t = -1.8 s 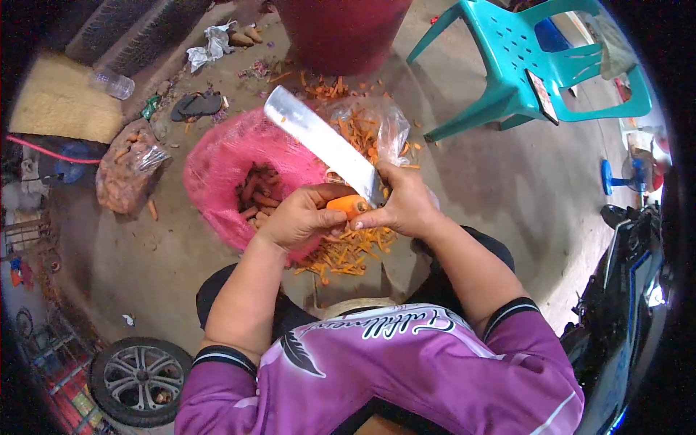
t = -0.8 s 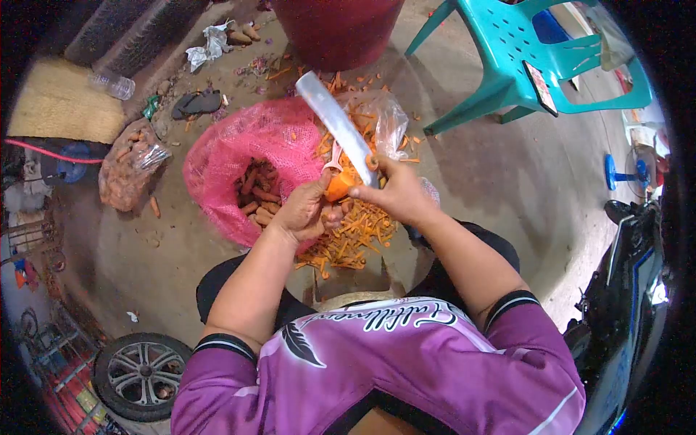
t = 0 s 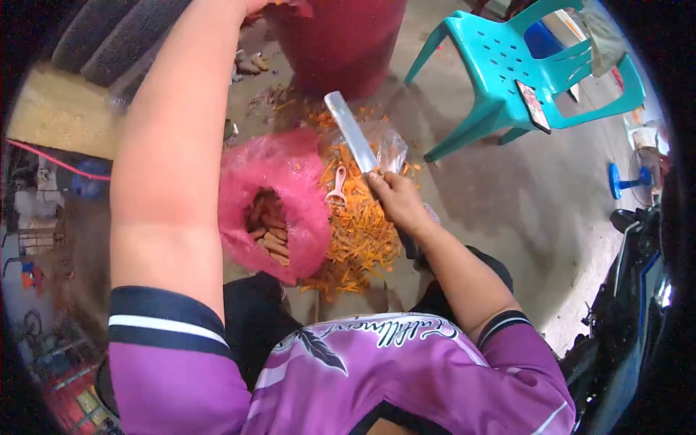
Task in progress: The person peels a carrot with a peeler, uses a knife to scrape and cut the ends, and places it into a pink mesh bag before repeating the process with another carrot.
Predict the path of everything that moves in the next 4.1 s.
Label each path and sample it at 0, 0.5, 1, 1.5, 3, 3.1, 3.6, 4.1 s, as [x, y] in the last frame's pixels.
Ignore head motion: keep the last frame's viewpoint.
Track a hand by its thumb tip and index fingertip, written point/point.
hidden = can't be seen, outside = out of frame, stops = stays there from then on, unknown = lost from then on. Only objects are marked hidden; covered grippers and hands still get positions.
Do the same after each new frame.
large steel knife with black handle: [338, 181] [338, 180] [337, 168] [347, 168] stops
pale pink vegetable peeler: [338, 187] [338, 187] [338, 187] [338, 205] [325, 191] [324, 193] [341, 160] [316, 197]
slender carrot: hidden hidden hidden [265, 225] [314, 207] [314, 209] [309, 211] [309, 213]

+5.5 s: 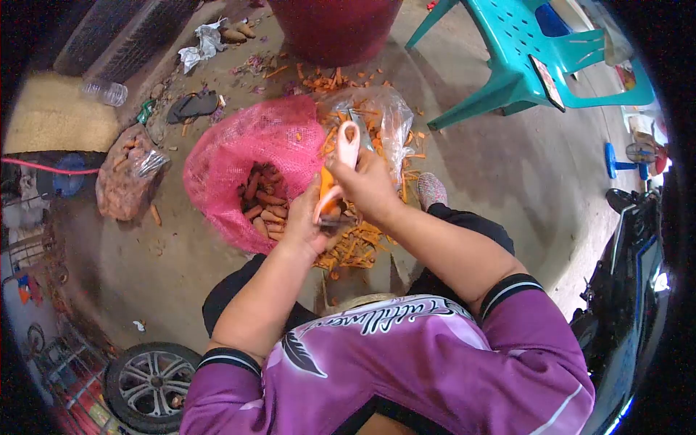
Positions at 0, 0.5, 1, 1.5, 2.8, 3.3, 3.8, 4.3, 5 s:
large steel knife with black handle: [363, 130] [363, 130] [363, 130] [363, 130] [363, 130] [363, 130] [363, 130] [363, 144] [347, 161]
pale pink vegetable peeler: [343, 169] [348, 162] [348, 163] [355, 158] [382, 139] [386, 139] [375, 143] [332, 150] [332, 150]
slender carrot: [328, 192] [326, 191] [327, 192] [328, 199] [342, 208] [343, 205] [324, 204] [300, 199] [338, 213]
left hand: [317, 174]/[338, 178] [321, 180]/[337, 179] [316, 178]/[332, 182] [318, 180]/[337, 183] [335, 188]/[348, 196] [336, 187]/[353, 192] [319, 188]/[333, 192] [298, 190]/[304, 176] [344, 223]/[353, 208]
right hand: [334, 156]/[339, 157] [340, 150]/[344, 151] [339, 151]/[343, 150] [344, 149]/[347, 148] [365, 128]/[370, 129] [367, 128]/[370, 131] [367, 135]/[374, 139] [370, 172]/[376, 159] [365, 231]/[365, 180]

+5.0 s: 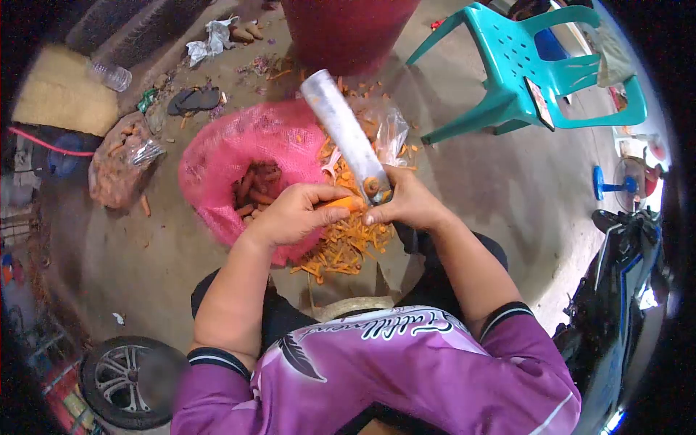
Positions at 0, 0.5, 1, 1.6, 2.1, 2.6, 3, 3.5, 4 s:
large steel knife with black handle: [357, 152] [347, 134] [328, 149] [324, 147] [320, 130] [315, 134] [377, 95] [349, 119] [359, 80]
slender carrot: [340, 204] [336, 200] [339, 205] [325, 215] [319, 183] [330, 175] [340, 168] [333, 199] [334, 172]
left hand: [346, 213]/[354, 201] [346, 209]/[354, 200] [346, 211]/[351, 205] [343, 188]/[350, 202] [317, 153]/[330, 151] [314, 154]/[329, 152] [342, 165]/[340, 157] [348, 185]/[353, 194] [347, 188]/[348, 173]
right hand: [364, 223]/[365, 178] [359, 216]/[361, 179] [352, 223]/[354, 195] [348, 205]/[352, 191] [328, 203]/[345, 177] [325, 200]/[341, 181] [357, 160]/[353, 175] [350, 191]/[352, 190] [344, 179]/[360, 167]

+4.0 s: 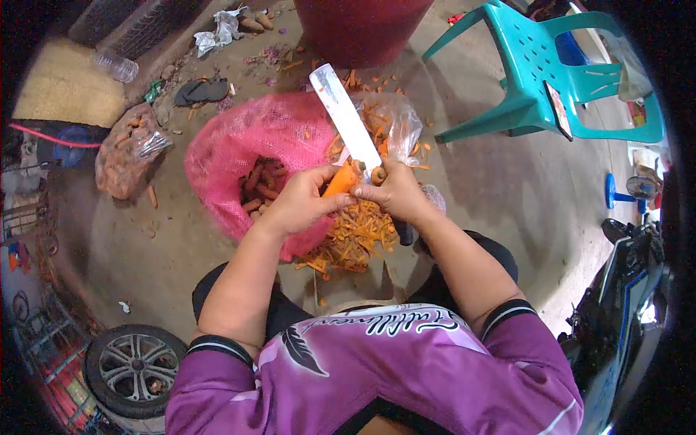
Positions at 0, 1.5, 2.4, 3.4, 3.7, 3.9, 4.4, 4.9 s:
large steel knife with black handle: [357, 137] [359, 139] [364, 144] [402, 147] [393, 154] [396, 164] [380, 155] [380, 155]
slender carrot: [340, 183] [348, 176] [359, 186] [344, 66] hidden hidden hidden hidden
left hand: [353, 200]/[355, 183] [349, 186]/[345, 167] [343, 198]/[352, 178] [361, 56]/[353, 59] outside [302, 149]/[298, 162] [286, 216]/[271, 214] [269, 206]/[263, 211]
right hand: [351, 189]/[369, 174] [351, 178]/[352, 183] [361, 199]/[385, 191] [407, 165]/[408, 181] [397, 169]/[404, 183] [396, 180]/[406, 192] [341, 170]/[348, 159] [342, 169]/[350, 147]

